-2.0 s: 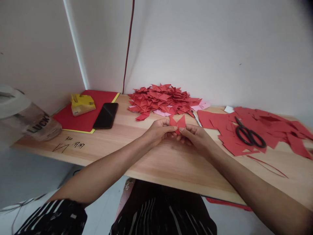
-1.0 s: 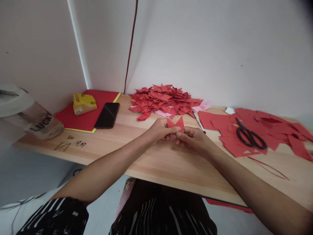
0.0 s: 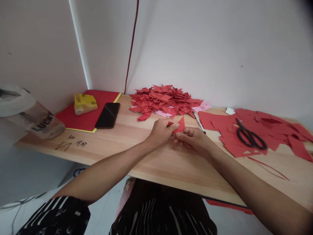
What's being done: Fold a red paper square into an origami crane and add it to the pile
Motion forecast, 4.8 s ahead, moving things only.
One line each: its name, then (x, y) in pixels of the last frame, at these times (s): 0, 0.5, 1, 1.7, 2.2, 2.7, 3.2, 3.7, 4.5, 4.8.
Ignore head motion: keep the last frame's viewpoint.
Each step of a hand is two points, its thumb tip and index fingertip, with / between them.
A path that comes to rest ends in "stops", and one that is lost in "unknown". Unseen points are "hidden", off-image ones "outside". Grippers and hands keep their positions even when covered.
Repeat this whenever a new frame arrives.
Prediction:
left hand: (178, 125)/(173, 133) (186, 130)/(173, 138) (183, 127)/(173, 136) (183, 126)/(175, 137) (182, 127)/(176, 136) (183, 128)/(178, 139) (184, 125)/(177, 135) (184, 126)/(174, 134) stops
right hand: (174, 134)/(177, 140) (176, 136)/(176, 141) (177, 133)/(178, 140) (177, 133)/(179, 142) (177, 134)/(179, 141) (179, 131)/(179, 137) (179, 131)/(180, 140) (180, 130)/(180, 139) (182, 128)/(184, 137) (181, 130)/(184, 138)

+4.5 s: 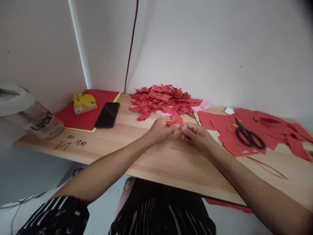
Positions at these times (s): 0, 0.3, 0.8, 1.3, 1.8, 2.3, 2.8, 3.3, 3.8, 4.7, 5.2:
partly folded red origami paper: (177, 121) (175, 122) (176, 123) (174, 126) (175, 128) (176, 125) (175, 126) (175, 125) (177, 125) (180, 123) (180, 123)
left hand: (180, 125)/(173, 133) (182, 127)/(174, 133) (182, 127)/(177, 133) (182, 127)/(177, 134) (180, 124)/(176, 132) (182, 131)/(178, 136) (182, 134)/(177, 138) (183, 132)/(177, 137) (181, 131)/(177, 137) (186, 129)/(181, 127) (182, 129)/(177, 130)
right hand: (181, 127)/(184, 136) (180, 129)/(184, 138) (179, 131)/(180, 139) (178, 132)/(180, 143) (179, 128)/(182, 139) (181, 127)/(184, 136) (181, 127)/(184, 137) (181, 126)/(184, 136) (182, 125)/(184, 135) (182, 130)/(183, 136) (189, 127)/(186, 117)

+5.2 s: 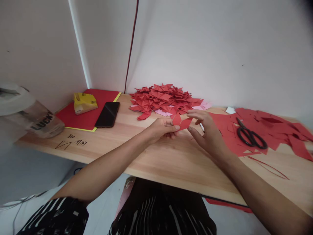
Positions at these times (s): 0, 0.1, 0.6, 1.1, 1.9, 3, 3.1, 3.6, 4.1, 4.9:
partly folded red origami paper: (180, 123) (180, 123) (179, 124) (180, 124) (182, 125) (181, 124) (182, 124) (184, 126) stops
left hand: (182, 128)/(177, 130) (182, 128)/(177, 130) (181, 127)/(173, 130) (181, 130)/(176, 133) (179, 134)/(179, 137) (181, 133)/(178, 137) (182, 134)/(179, 138) stops
right hand: (190, 127)/(187, 117) (189, 127)/(185, 121) (185, 130)/(184, 130) (184, 130)/(182, 132) (181, 131)/(185, 134) (181, 130)/(186, 136) (181, 130)/(183, 135) (182, 134)/(188, 140) (181, 132)/(181, 136) (181, 130)/(189, 139)

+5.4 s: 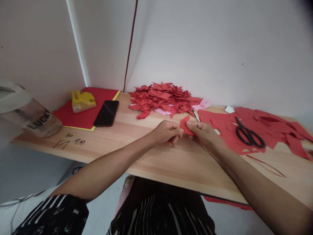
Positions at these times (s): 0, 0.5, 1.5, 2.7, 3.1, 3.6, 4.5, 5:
partly folded red origami paper: (186, 126) (185, 120) (184, 124) (182, 125) (181, 125) (181, 122) (179, 124) (178, 124)
left hand: (184, 131)/(180, 137) (182, 126)/(180, 133) (181, 131)/(182, 129) (182, 131)/(177, 129) (180, 130)/(176, 127) (185, 128)/(179, 127) (182, 126)/(174, 132) (183, 126)/(174, 133)
right hand: (186, 122)/(189, 134) (182, 123)/(187, 133) (181, 129)/(184, 132) (179, 132)/(181, 134) (177, 133)/(180, 135) (180, 130)/(183, 133) (177, 132)/(180, 140) (177, 132)/(184, 140)

